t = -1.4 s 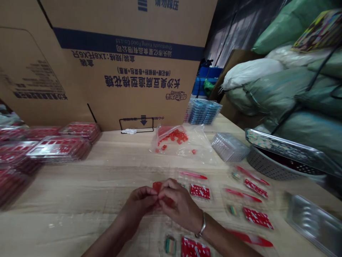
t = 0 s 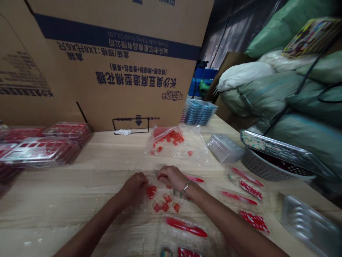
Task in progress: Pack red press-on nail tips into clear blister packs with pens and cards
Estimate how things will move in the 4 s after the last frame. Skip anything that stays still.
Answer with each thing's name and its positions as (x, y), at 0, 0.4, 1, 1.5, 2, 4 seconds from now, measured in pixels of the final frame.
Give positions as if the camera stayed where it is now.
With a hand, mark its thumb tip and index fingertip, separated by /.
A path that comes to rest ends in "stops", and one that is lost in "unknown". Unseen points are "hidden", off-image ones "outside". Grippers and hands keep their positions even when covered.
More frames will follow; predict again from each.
left hand: (144, 186)/(147, 192) (153, 187)/(156, 185) (168, 190)/(169, 191) (166, 203)/(161, 203) (165, 213)/(159, 211) (154, 212)/(153, 197)
right hand: (163, 178)/(160, 180) (173, 184)/(168, 186) (173, 188)/(169, 190) (158, 202)/(163, 204) (159, 215)/(162, 209) (165, 212)/(169, 211)

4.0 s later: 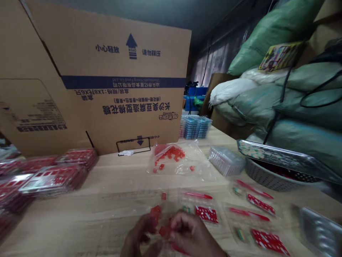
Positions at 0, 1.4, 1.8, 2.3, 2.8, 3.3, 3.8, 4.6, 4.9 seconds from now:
left hand: (157, 233)/(157, 217) (147, 222)/(152, 219) (149, 251)/(150, 224) (145, 235)/(151, 228) (142, 213)/(147, 210) outside/(134, 251) (154, 255)/(161, 248) outside outside
right hand: (168, 232)/(173, 232) (160, 195)/(158, 196) outside/(168, 247) outside/(195, 249) (164, 199)/(162, 200) (177, 241)/(171, 241) outside outside outside

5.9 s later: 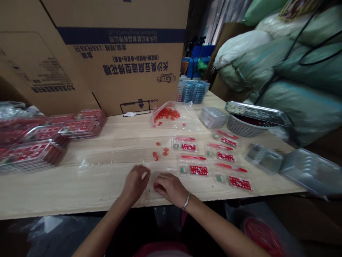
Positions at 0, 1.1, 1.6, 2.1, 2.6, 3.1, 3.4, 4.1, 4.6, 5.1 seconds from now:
clear blister tray for red tips: (158, 187) (158, 187) (158, 187) (158, 187) (158, 187) (158, 187) (161, 174) (157, 157) (156, 144) (156, 146)
clear blister tray for red tips: hidden hidden (115, 189) (115, 189) (115, 189) (115, 189) hidden hidden hidden (134, 193)
small red nail tip: (171, 182) (171, 182) (171, 182) (171, 182) (171, 182) (171, 182) (173, 172) (167, 155) (165, 142) (165, 144)
left hand: (149, 173)/(152, 173) (157, 184)/(155, 180) (148, 227)/(154, 212) (141, 195)/(145, 186) (144, 193)/(148, 181) (142, 193)/(147, 186) (150, 191)/(154, 178) (150, 167)/(156, 163) (147, 152)/(151, 148) (138, 200)/(140, 197)
right hand: (156, 188)/(156, 189) (157, 185)/(156, 182) (153, 214)/(153, 213) (149, 189)/(146, 193) (146, 183)/(146, 185) (151, 152)/(153, 143) (156, 142)/(156, 142) (179, 123)/(181, 122) (186, 122)/(185, 125) (171, 122)/(173, 121)

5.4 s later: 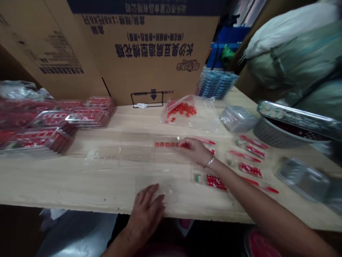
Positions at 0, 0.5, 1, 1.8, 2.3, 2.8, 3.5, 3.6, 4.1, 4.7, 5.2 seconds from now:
clear blister tray for red tips: (156, 190) (160, 203) stops
small red nail tip: hidden hidden hidden hidden hidden hidden (182, 198) (182, 198) (181, 198) (178, 231) (172, 230)
left hand: (161, 204)/(166, 199) (171, 194)/(164, 190) (171, 225)/(169, 226) (179, 236)/(171, 223) (173, 192)/(170, 188) (169, 188)/(170, 190) (171, 196)/(172, 194) (171, 195)/(172, 195) (167, 195)/(171, 189) (182, 232)/(175, 230) (175, 230)/(172, 232)
right hand: (178, 148)/(179, 148) (161, 187)/(167, 189) (175, 226)/(174, 226) (173, 229)/(178, 227) (172, 191)/(174, 193) (173, 179)/(174, 185) (199, 185)/(192, 182) (202, 191)/(196, 192) (186, 203)/(181, 201) (176, 235)/(183, 233) (176, 231)/(173, 230)

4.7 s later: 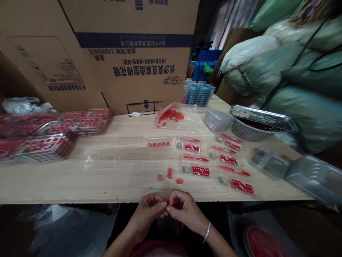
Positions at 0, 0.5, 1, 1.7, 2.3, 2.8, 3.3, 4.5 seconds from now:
small red nail tip: (166, 205) (161, 204) (160, 194) (158, 179) stops
small red nail tip: (180, 181) (180, 181) (178, 182) (176, 184) (156, 201) (153, 194) (152, 181) (152, 181)
small red nail tip: (169, 176) (169, 176) (169, 176) (169, 176) (169, 176) (169, 176) hidden (162, 208)
left hand: (169, 202)/(165, 206) (163, 201)/(162, 207) (146, 191)/(149, 185) (152, 196)/(155, 192) (159, 205)/(159, 203) (154, 192)/(157, 198) (148, 186)/(152, 183) (165, 207)/(166, 208)
right hand: (165, 209)/(171, 208) (164, 205)/(162, 204) (153, 179)/(153, 181) (176, 185)/(175, 186) (159, 203)/(162, 207) (159, 195)/(156, 194) (167, 180)/(162, 179) (164, 213)/(164, 215)

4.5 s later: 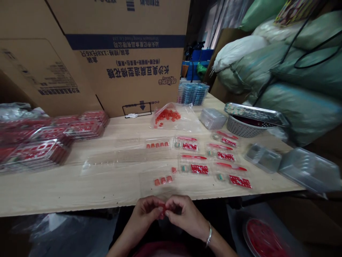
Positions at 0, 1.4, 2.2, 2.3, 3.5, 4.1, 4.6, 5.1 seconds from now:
small red nail tip: (164, 210) (147, 188) hidden hidden hidden (150, 184) (150, 184) hidden
small red nail tip: (174, 170) (174, 170) (152, 192) (152, 192) (142, 193) (145, 197) (147, 206) (146, 185)
left hand: (166, 208)/(167, 209) (145, 198)/(148, 192) (153, 193)/(152, 193) (153, 194)/(151, 195) (140, 191)/(143, 193) (145, 198)/(144, 200) (151, 208)/(146, 207) (139, 193)/(140, 185)
right hand: (165, 214)/(165, 216) (149, 188)/(149, 190) (153, 195)/(154, 192) (152, 196)/(155, 193) (145, 188)/(142, 191) (147, 201)/(145, 199) (148, 204)/(152, 206) (148, 189)/(144, 191)

